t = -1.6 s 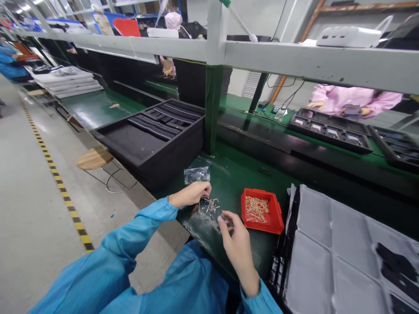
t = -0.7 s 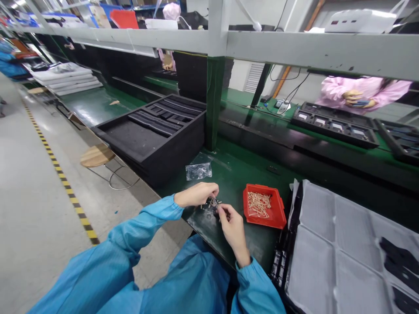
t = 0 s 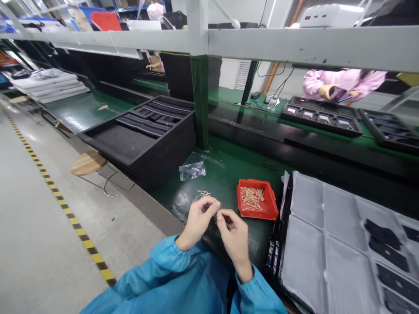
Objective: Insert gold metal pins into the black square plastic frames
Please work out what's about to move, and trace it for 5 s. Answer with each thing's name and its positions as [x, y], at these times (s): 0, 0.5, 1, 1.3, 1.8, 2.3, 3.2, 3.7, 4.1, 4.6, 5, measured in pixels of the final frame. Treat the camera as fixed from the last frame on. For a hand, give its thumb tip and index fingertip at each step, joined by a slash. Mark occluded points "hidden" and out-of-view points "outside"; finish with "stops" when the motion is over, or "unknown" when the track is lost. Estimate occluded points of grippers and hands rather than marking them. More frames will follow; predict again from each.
black square plastic frame: [384, 235] [384, 235] [384, 235] [392, 233] [389, 307] [278, 262] [284, 274] [290, 279] [278, 277] [269, 270] [268, 264]
gold metal pin: [217, 212] [237, 224] [337, 295] outside outside [299, 269] [302, 273] hidden hidden hidden hidden
left hand: [217, 201]/[217, 205] [235, 229]/[223, 178] [325, 232]/[313, 220] outside/[415, 226] [391, 295]/outside [305, 283]/[289, 260] [294, 291]/[306, 269] [282, 272]/[297, 274] [277, 264]/[285, 280] [278, 269]/[274, 259] [292, 263]/[275, 268]
right hand: [219, 217]/[215, 218] [249, 222]/[239, 216] [344, 300]/[320, 294] outside outside [308, 278]/[300, 276] [307, 287]/[301, 284] [307, 296]/[335, 294] [309, 294]/[322, 283] [297, 295]/[320, 290] [298, 295]/[308, 287]

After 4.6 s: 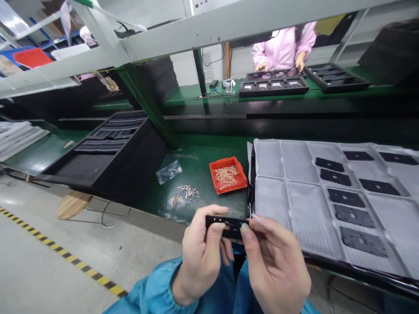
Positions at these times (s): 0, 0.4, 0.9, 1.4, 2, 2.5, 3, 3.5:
black square plastic frame: [227, 227] [227, 226] [232, 246] [199, 276] [175, 296] [168, 301] [179, 270] [176, 276]
left hand: [220, 221]/[225, 215] [235, 212]/[228, 222] [236, 243]/[248, 242] unknown
right hand: [244, 235]/[252, 222] [244, 235]/[239, 224] [259, 236]/[251, 247] [235, 271]/[239, 268] [227, 281]/[227, 288] [218, 297]/[225, 292] [222, 256]/[221, 257] [218, 266]/[224, 266]

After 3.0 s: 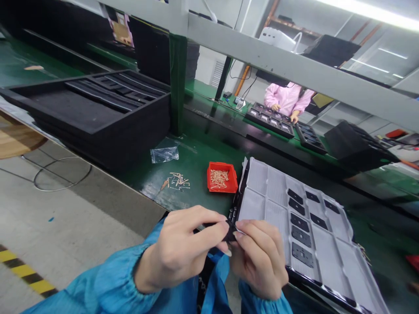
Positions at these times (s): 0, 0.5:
left hand: [214, 228]/[230, 240] [223, 241]/[229, 238]

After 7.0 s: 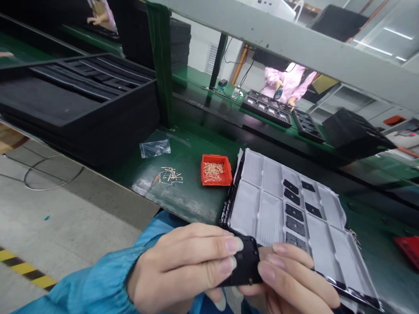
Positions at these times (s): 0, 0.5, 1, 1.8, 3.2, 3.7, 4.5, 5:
black square plastic frame: [238, 261] [244, 267] [220, 222] [217, 201] hidden hidden hidden hidden
gold metal pin: hidden hidden hidden hidden hidden [158, 156] [163, 171] [168, 176]
left hand: [216, 289]/[240, 266] [222, 293]/[245, 269] [223, 209]/[222, 220] [214, 179]/[212, 207] [173, 155]/[172, 154] [164, 159]/[159, 164] [167, 174]/[164, 178] [168, 172]/[168, 177]

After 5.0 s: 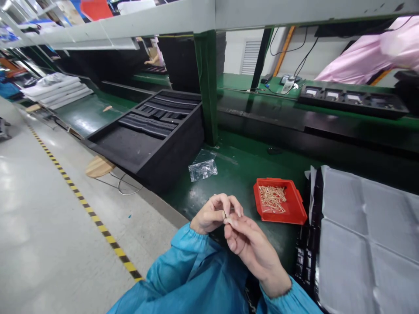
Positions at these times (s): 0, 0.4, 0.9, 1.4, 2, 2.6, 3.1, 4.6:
black square plastic frame: outside outside outside outside outside [311, 236] [285, 233] [295, 250]
gold metal pin: [226, 218] [240, 212] [273, 223] [275, 228] outside [359, 253] [310, 238] hidden
left hand: [228, 216]/[224, 214] [230, 211]/[232, 204] [214, 178]/[214, 185] [268, 221]/[273, 219] outside [354, 269]/[348, 256] [313, 257]/[313, 245] [319, 270]/[307, 258]
right hand: [230, 218]/[225, 225] [244, 215]/[241, 218] [268, 233]/[269, 226] [283, 231]/[273, 234] unknown

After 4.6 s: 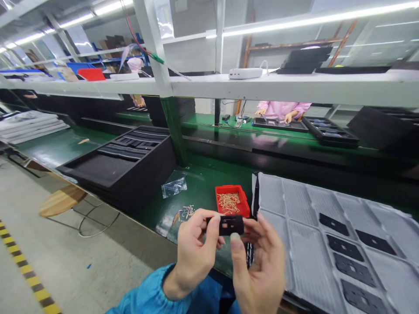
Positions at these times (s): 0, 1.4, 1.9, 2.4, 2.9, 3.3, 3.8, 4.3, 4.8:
black square plastic frame: [227, 226] [227, 240] [232, 247] [233, 251] [229, 250] [232, 274] [228, 285] [230, 295] [233, 211]
left hand: [219, 218]/[223, 221] [221, 228]/[226, 237] [224, 233]/[228, 256] [223, 232]/[223, 262] [221, 234]/[225, 253] [231, 278]/[235, 275] [220, 280]/[227, 292] [224, 285]/[228, 289] [231, 195]/[230, 199]
right hand: [233, 236]/[258, 217] [240, 231]/[243, 220] [237, 234]/[240, 221] [242, 233]/[241, 222] [246, 248]/[241, 240] [255, 269]/[248, 279] [248, 292]/[245, 301] [247, 289]/[256, 306] [261, 245]/[262, 235]

